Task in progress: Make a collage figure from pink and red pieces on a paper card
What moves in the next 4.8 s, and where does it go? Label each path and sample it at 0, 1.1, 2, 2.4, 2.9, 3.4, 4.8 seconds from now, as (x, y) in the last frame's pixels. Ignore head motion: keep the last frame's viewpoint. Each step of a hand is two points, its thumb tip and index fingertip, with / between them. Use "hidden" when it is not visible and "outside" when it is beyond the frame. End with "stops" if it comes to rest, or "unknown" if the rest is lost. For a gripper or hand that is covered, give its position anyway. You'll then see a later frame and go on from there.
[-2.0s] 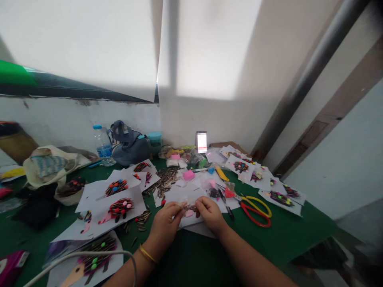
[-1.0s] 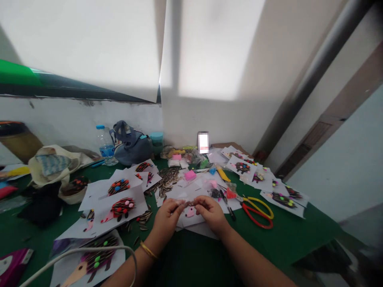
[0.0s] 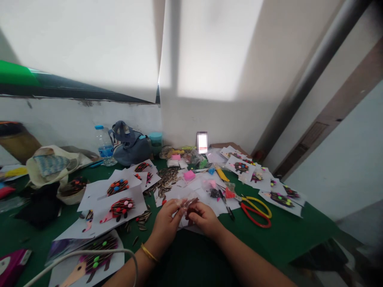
clear plastic strip with brown pieces: (189, 204) (192, 204) (190, 207) (192, 208) (192, 202) (186, 211) (192, 199)
left hand: (185, 209)/(189, 202) (190, 212)/(191, 213) (181, 204)/(189, 214) (189, 210)/(192, 210) (184, 205)/(186, 209) (188, 209)/(185, 213) (181, 201)/(179, 201)
right hand: (188, 215)/(187, 212) (196, 208)/(194, 192) (197, 207)/(195, 202) (200, 202)/(200, 211) (201, 199)/(203, 207) (191, 211)/(194, 218) (202, 197)/(200, 205)

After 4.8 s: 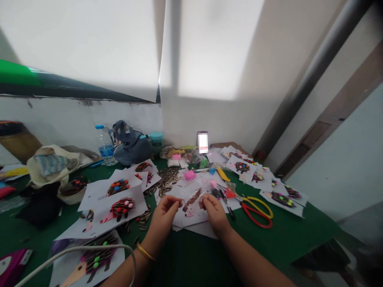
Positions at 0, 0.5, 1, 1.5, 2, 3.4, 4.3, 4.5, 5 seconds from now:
left hand: (181, 201)/(180, 201) (187, 209)/(182, 202) (187, 209)/(184, 202) (189, 212)/(191, 207) (184, 210)/(186, 205) (184, 211)/(187, 208) (182, 211)/(185, 210) (182, 210)/(186, 203) (185, 211)/(188, 207)
right hand: (203, 197)/(201, 205) (203, 196)/(200, 203) (200, 202)/(197, 209) (199, 208)/(197, 213) (197, 204)/(196, 212) (197, 202)/(196, 213) (198, 201)/(196, 210) (198, 203)/(194, 210) (194, 205)/(193, 213)

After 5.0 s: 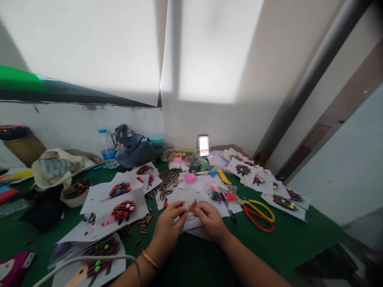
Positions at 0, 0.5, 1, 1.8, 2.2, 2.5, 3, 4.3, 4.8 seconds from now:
right hand: (195, 208)/(194, 216) (195, 209)/(191, 211) (192, 212)/(190, 219) (191, 212)/(192, 219) (195, 209)/(192, 210) (196, 206)/(194, 208) (195, 207)/(193, 211) (196, 208)/(194, 204) (195, 207)/(198, 201)

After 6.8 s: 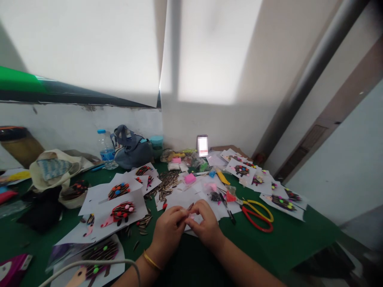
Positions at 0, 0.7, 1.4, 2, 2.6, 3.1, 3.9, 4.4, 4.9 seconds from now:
left hand: (185, 218)/(191, 215) (185, 215)/(185, 206) (189, 214)/(187, 216) (183, 206)/(178, 197) (185, 207)/(184, 206) (186, 208)/(186, 206) (194, 217)/(194, 212) (192, 215)/(190, 218) (191, 213)/(189, 218)
right hand: (186, 219)/(191, 217) (192, 215)/(191, 218) (194, 214)/(192, 217) (194, 212)/(192, 213) (195, 216)/(193, 219) (196, 218)/(198, 228) (200, 218)/(199, 228) (231, 193)/(235, 187) (244, 195)/(243, 189)

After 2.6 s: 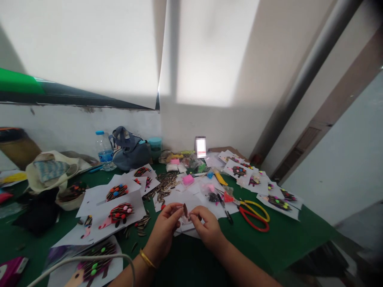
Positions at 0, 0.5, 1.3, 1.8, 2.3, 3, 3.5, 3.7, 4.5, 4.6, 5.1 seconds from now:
clear plastic strip with brown pieces: (186, 211) (187, 213) (188, 214) (186, 213) (184, 210) (179, 204) (170, 200) (169, 199) (176, 203) (176, 203) (174, 200)
scissors with red and yellow handles: (245, 207) (245, 207) (245, 207) (247, 205) (241, 207) (240, 213) (218, 240) (215, 244) (217, 240) stops
left hand: (183, 208)/(182, 207) (184, 209)/(185, 206) (192, 217)/(193, 213) (190, 215)/(188, 218) (189, 213)/(187, 219) (183, 208)/(180, 207) (173, 200)/(170, 203) (171, 200)/(169, 204) (181, 208)/(177, 210) (180, 207)/(176, 211) (175, 202)/(172, 207)
right hand: (193, 217)/(191, 220) (194, 218)/(196, 229) (198, 218)/(197, 228) (229, 193)/(232, 187) (241, 196)/(240, 190) (237, 220)/(232, 206) (230, 242)/(211, 245) (228, 245)/(209, 249) (227, 226)/(207, 251) (227, 228)/(207, 252) (230, 239)/(215, 249)

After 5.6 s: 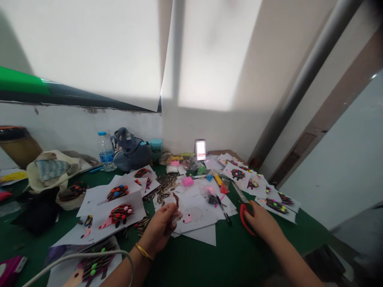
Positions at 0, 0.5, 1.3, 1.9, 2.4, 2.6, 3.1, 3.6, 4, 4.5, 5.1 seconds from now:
clear plastic strip with brown pieces: (177, 201) (179, 203) (183, 209) (183, 208) (183, 210) (185, 209) (187, 212) (190, 219) (189, 217) stops
left hand: (177, 204)/(174, 210) (181, 206)/(178, 212) (186, 214)/(183, 215) (184, 213)/(183, 216) (178, 205)/(176, 211) (182, 207)/(179, 213) (181, 207)/(177, 213) (182, 211)/(183, 207) (191, 220)/(187, 212) (184, 213)/(185, 212) (186, 215)/(186, 207)
right hand: (244, 210)/(248, 202) (222, 207)/(220, 204) (187, 219)/(185, 223) (188, 220)/(187, 215) (198, 212)/(199, 215) (191, 218)/(192, 214) (194, 210)/(196, 214) (195, 210)/(198, 215) (194, 213)/(196, 217) (194, 211)/(196, 216) (192, 214)/(192, 219)

